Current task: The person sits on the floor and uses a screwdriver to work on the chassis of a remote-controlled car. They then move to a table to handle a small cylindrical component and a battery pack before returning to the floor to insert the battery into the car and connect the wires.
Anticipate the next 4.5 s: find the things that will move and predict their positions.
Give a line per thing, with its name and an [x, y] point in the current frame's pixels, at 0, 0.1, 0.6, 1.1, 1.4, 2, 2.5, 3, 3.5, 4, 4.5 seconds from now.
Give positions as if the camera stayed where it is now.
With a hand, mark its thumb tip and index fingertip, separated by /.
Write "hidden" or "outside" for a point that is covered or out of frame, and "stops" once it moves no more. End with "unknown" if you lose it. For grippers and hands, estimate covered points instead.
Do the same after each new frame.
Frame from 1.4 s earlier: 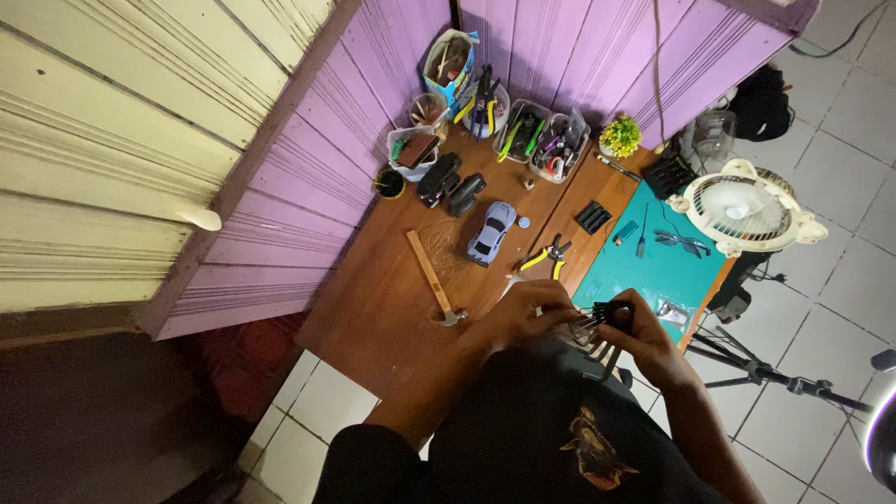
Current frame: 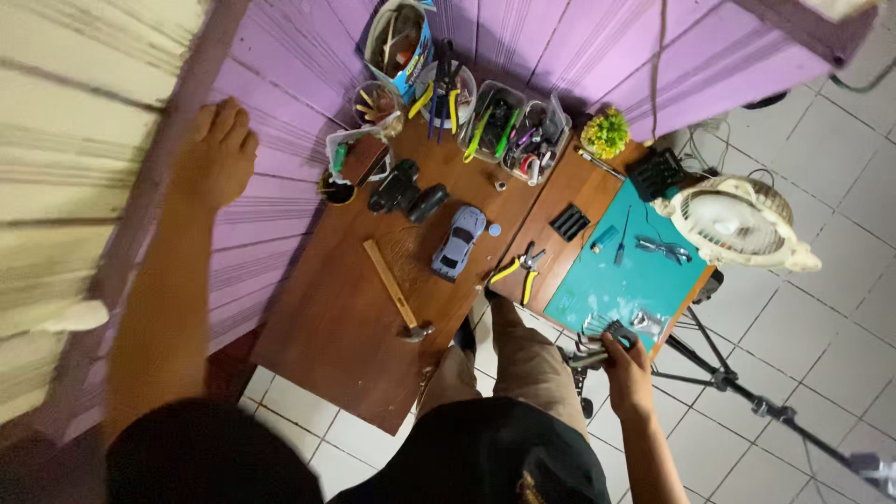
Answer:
hex key set in black holder: [606, 340] [606, 312] [555, 202] [542, 155] [527, 142] stops
brown leather case: [363, 157] [363, 157] [363, 157] [363, 157] [363, 157] [352, 161] [357, 151] [391, 126] [359, 152] [351, 162] [350, 145]
left hand: [255, 163]/[249, 136] [254, 159]/[244, 131] [261, 156]/[234, 130] [262, 151]/[231, 134] [254, 142]/[229, 130] [243, 139]/[231, 133] [245, 148]/[239, 136] [246, 147]/[240, 138] [246, 148]/[242, 144] [248, 149]/[244, 135] [240, 144]/[234, 145]
right hand: [610, 335]/[609, 330] [605, 301]/[604, 298] [552, 175]/[562, 174] [530, 144]/[550, 127] [506, 134]/[521, 108] [368, 175]/[341, 150] [362, 152]/[353, 135] [390, 131]/[397, 116] [364, 163]/[363, 146] [366, 192]/[357, 170] [366, 171]/[358, 161]

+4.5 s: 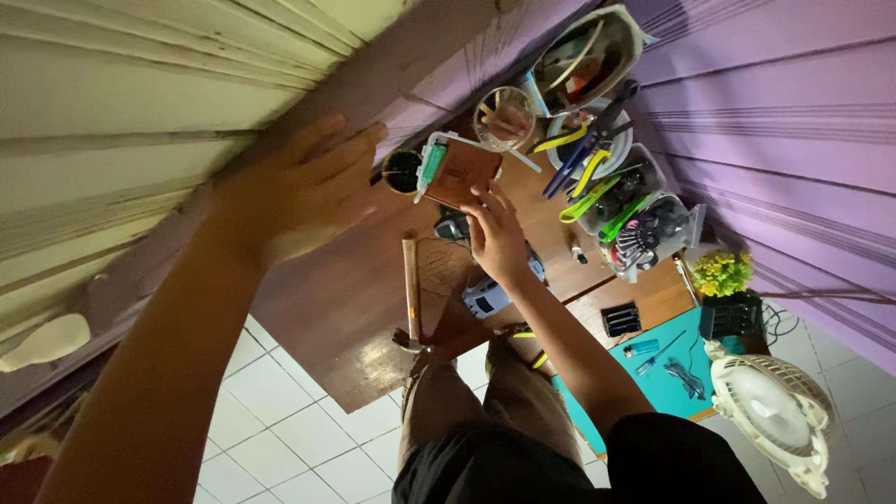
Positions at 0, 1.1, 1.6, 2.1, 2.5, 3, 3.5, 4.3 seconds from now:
left hand: [359, 197]/[350, 194] [375, 201]/[343, 176] [370, 204]/[339, 179] [368, 208]/[338, 178] [366, 208]/[333, 179] [366, 207]/[332, 179] [367, 206]/[333, 178] [355, 215]/[340, 186]
right hand: [469, 218]/[467, 206] [537, 257]/[539, 248] [611, 268]/[644, 261] [627, 272]/[643, 265] [619, 252]/[639, 257] [652, 260]/[638, 262] [645, 277]/[646, 270] outside

